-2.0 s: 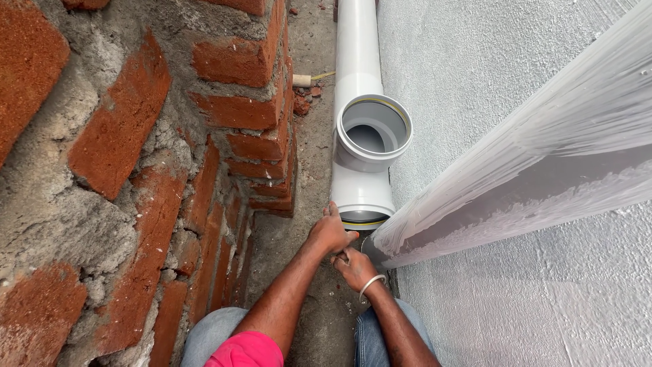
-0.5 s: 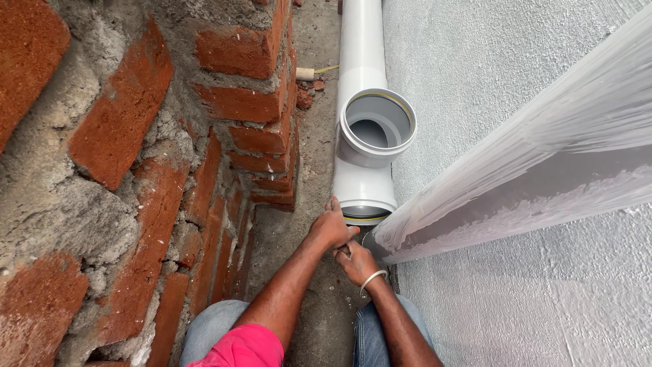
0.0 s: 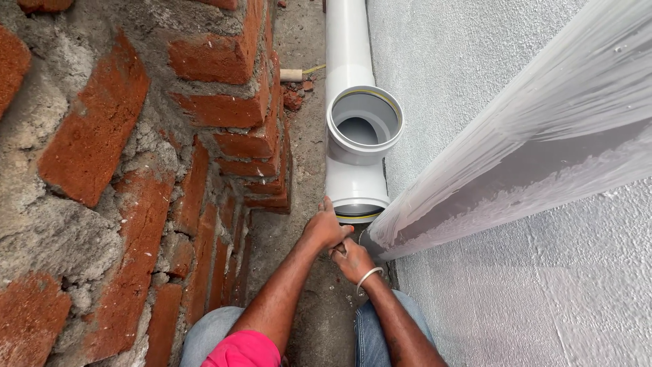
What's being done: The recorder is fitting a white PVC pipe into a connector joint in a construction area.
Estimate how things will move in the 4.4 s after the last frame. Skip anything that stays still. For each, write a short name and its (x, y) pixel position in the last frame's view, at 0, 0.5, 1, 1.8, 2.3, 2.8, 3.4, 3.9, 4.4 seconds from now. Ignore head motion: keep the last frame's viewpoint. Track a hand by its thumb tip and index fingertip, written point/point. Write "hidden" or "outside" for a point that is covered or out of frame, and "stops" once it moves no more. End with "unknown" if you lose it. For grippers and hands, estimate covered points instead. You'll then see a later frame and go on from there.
white PVC pipe with tee connector: (354, 107) (355, 96) (353, 90) (354, 89) (355, 87) (355, 90) (354, 93) (356, 90) (399, 41)
left hand: (351, 230)/(321, 196) (349, 230)/(320, 197) (351, 227)/(320, 196) (350, 229)/(321, 196) (351, 230)/(321, 197) (352, 231)/(321, 197) (351, 230)/(321, 197) (367, 234)/(349, 216) (273, 300)/(261, 293)
right hand: (332, 252)/(339, 248) (333, 251)/(339, 245) (331, 250)/(340, 241) (329, 252)/(338, 248) (331, 252)/(338, 250) (329, 254)/(338, 252) (329, 254)/(338, 252) (319, 290)/(321, 284) (296, 296)/(305, 288)

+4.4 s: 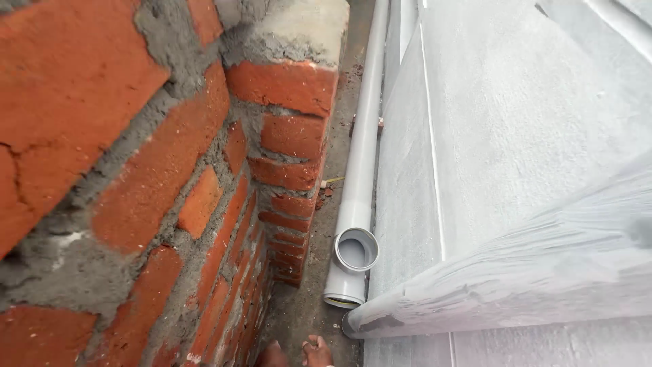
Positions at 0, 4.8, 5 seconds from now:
left hand: (290, 341)/(283, 337) (170, 264)/(194, 216) (170, 261)/(196, 213)

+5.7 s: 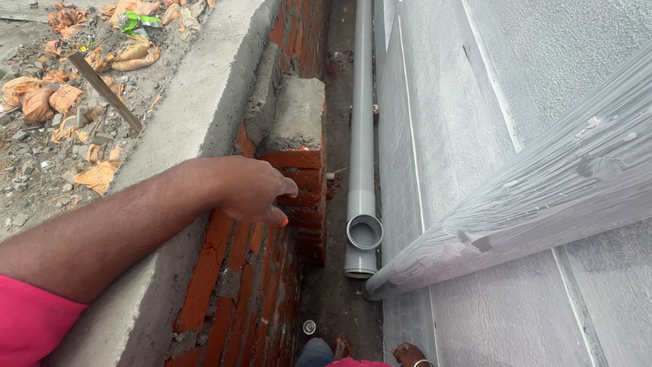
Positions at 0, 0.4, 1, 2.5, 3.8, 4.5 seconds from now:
right hand: (391, 349)/(396, 355) (391, 344)/(395, 351) (390, 347)/(394, 352) (393, 343)/(396, 349) (396, 335)/(395, 339) (402, 345)/(401, 346)

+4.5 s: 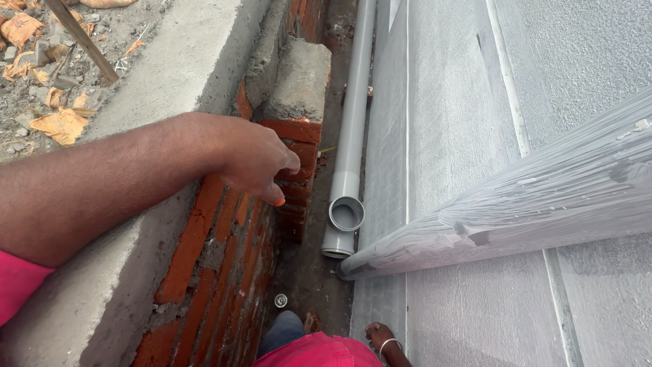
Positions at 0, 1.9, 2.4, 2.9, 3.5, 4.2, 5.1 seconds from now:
left hand: (278, 203)/(288, 166) (261, 216)/(268, 189) (263, 215)/(272, 184) (267, 216)/(274, 186) (272, 206)/(285, 169) (274, 208)/(285, 172) (273, 211)/(286, 175)

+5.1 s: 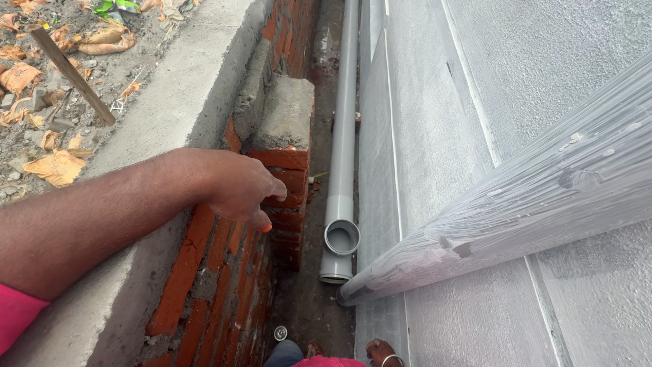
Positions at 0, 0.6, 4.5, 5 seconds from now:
right hand: (368, 346)/(366, 349) (368, 345)/(366, 346) (366, 305)/(365, 303) (366, 323)/(366, 321)

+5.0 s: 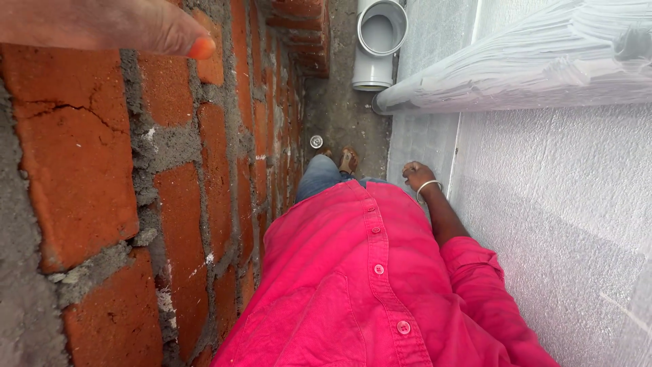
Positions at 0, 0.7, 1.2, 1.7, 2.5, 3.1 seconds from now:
left hand: (172, 93)/(193, 54) (173, 108)/(202, 8) (196, 107)/outside (201, 119)/(213, 15) stops
right hand: (404, 172)/(404, 169) (416, 148)/(414, 147) (402, 184)/(401, 186) (399, 190)/(397, 190) stops

